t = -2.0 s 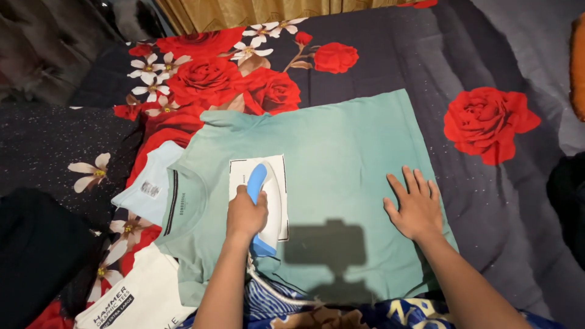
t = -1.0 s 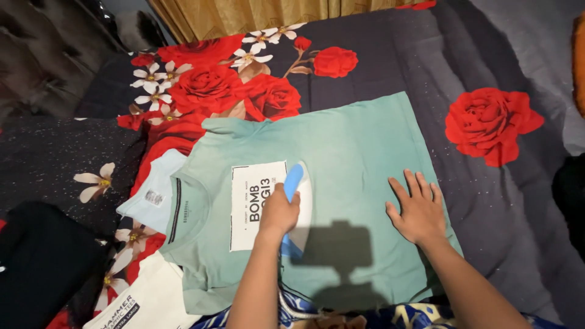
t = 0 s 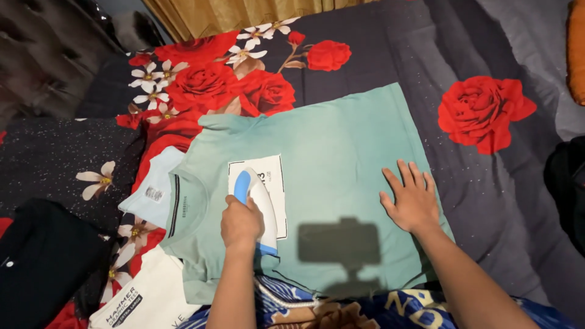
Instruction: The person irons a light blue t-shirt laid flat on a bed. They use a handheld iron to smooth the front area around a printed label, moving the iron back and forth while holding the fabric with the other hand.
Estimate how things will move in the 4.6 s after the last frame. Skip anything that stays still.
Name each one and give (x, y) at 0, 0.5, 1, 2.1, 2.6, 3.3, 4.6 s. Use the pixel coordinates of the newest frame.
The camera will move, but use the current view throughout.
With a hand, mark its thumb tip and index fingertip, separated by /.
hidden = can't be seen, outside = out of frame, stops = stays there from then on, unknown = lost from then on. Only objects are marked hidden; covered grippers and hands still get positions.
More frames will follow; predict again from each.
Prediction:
blue and white clothes iron: (257, 210) (230, 227) (233, 214) (283, 230) (274, 192) (285, 163) (243, 192)
left hand: (252, 200)/(236, 205) (223, 215)/(207, 222) (227, 201)/(210, 207) (280, 216)/(266, 220) (273, 176)/(259, 181) (282, 147)/(270, 151) (237, 179)/(225, 184)

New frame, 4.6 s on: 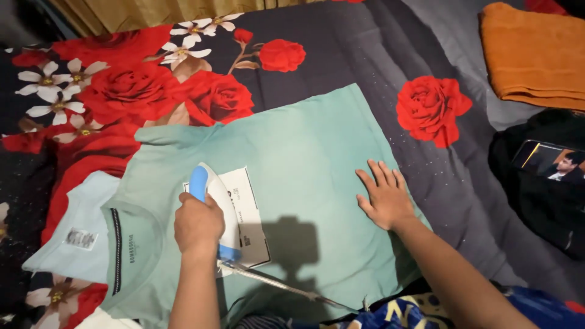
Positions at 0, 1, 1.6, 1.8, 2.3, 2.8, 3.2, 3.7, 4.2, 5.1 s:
blue and white clothes iron: (215, 210) (198, 211) (219, 203) (208, 199) (194, 212) (216, 209) (220, 226) (213, 208) (218, 217) (228, 200)
left hand: (208, 197)/(190, 205) (193, 201)/(175, 207) (212, 192)/(196, 195) (201, 189)/(183, 195) (186, 195)/(166, 203) (210, 197)/(193, 201) (217, 215)/(203, 218) (201, 212)/(192, 198) (187, 230)/(199, 228) (221, 231)/(196, 213)
right hand: (359, 197)/(359, 171) (360, 195)/(364, 166) (364, 195)/(366, 166) (365, 197)/(368, 167) (366, 197)/(369, 168) (366, 196)/(369, 167) (367, 205)/(369, 175) (254, 221)/(249, 200) (205, 205)/(217, 176) (214, 192)/(238, 179)

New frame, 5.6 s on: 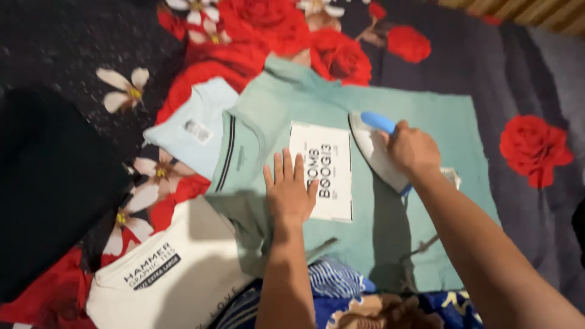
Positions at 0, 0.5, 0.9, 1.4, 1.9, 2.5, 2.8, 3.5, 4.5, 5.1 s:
blue and white clothes iron: (384, 151) (348, 177) (377, 215) (396, 223) (365, 208) (360, 204) (343, 207) (428, 215) (431, 184) (515, 204)
left hand: (316, 180)/(298, 154) (286, 180)/(287, 155) (283, 184)/(290, 157) (296, 182)/(287, 162) (306, 234)/(280, 167) (317, 227)/(278, 160) (315, 236)/(273, 167) (339, 214)/(300, 158) (335, 191)/(324, 160) (333, 192)/(321, 161)
right hand: (381, 133)/(401, 134) (343, 175)/(364, 161) (372, 214)/(386, 196) (392, 228)/(403, 210) (355, 204)/(380, 198) (353, 194)/(378, 192) (335, 202)/(359, 199) (422, 199)/(441, 200) (417, 182)/(442, 170) (500, 196)/(533, 196)

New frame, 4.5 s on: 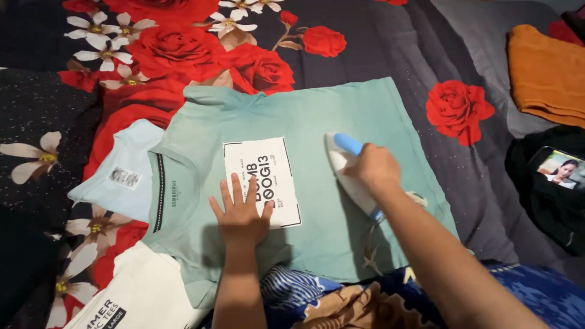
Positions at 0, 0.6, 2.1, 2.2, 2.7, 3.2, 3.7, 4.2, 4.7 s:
blue and white clothes iron: (356, 174) (437, 172) (445, 185) (455, 185) (388, 183) (335, 180) (411, 157) (411, 152) (338, 195)
left hand: (270, 203)/(251, 177) (270, 205)/(251, 178) (278, 203)/(263, 177) (278, 202)/(264, 177) (285, 200)/(269, 173) (290, 201)/(274, 173) (290, 202)/(274, 174) (290, 200)/(275, 173) (287, 211)/(260, 180)
right hand: (342, 176)/(363, 158) (421, 168)/(451, 160) (430, 181)/(456, 170) (440, 181)/(467, 172) (382, 185)/(397, 167) (329, 184)/(341, 165) (400, 157)/(426, 144) (405, 151)/(424, 138) (328, 185)/(344, 177)

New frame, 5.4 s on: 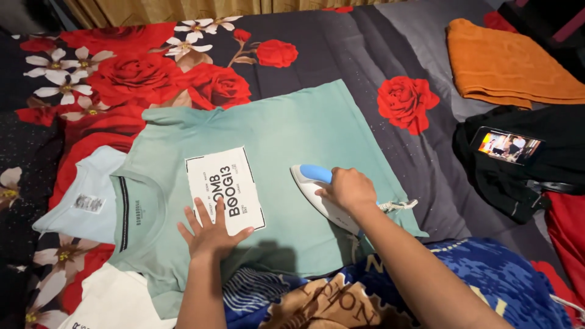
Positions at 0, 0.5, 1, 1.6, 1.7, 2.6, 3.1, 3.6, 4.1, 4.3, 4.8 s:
blue and white clothes iron: (326, 196) (325, 195) (323, 195) (319, 189) (315, 189) (307, 204) (311, 210) (300, 197) (289, 183) (285, 176) (281, 167)
left hand: (253, 234)/(218, 198) (253, 227)/(220, 193) (256, 223)/(232, 192) (256, 220)/(234, 191) (256, 221)/(235, 191) (255, 221)/(235, 191) (261, 220)/(239, 187) (265, 211)/(242, 180) stops
right hand: (317, 195)/(335, 183) (316, 193)/(336, 183) (313, 193)/(334, 182) (309, 188)/(328, 177) (307, 187)/(324, 176) (300, 205)/(315, 193) (312, 223)/(325, 197) (294, 210)/(311, 185) (284, 192)/(299, 171) (279, 187)/(296, 165) (274, 176)/(291, 155)

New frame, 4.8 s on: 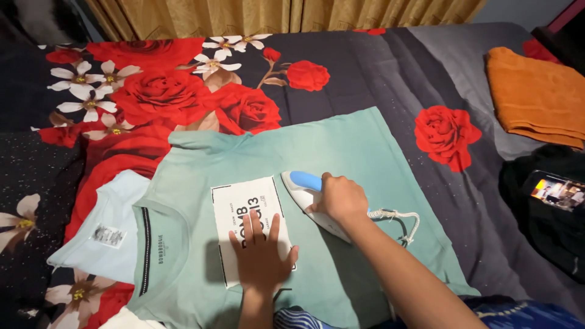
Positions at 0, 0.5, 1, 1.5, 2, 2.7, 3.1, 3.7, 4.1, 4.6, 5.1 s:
blue and white clothes iron: (317, 203) (313, 192) (320, 179) (341, 167) (368, 164) (394, 180) (357, 220) (338, 241) (336, 237) (340, 224) (338, 225)
left hand: (295, 246)/(275, 215) (295, 247)/(274, 214) (295, 250)/(274, 213) (295, 246)/(273, 214) (295, 246)/(273, 213) (294, 249)/(274, 214) (292, 249)/(268, 217) (289, 255)/(265, 222) (290, 256)/(271, 223) (293, 264)/(274, 224) (296, 261)/(276, 224)
right hand: (310, 212)/(328, 189) (307, 202)/(325, 177) (313, 188)/(331, 163) (330, 173)/(352, 152) (354, 166)/(380, 151) (385, 184)/(411, 168) (356, 226)/(368, 199) (341, 254)/(343, 213) (339, 265)/(324, 206) (343, 253)/(325, 196) (340, 253)/(326, 195)

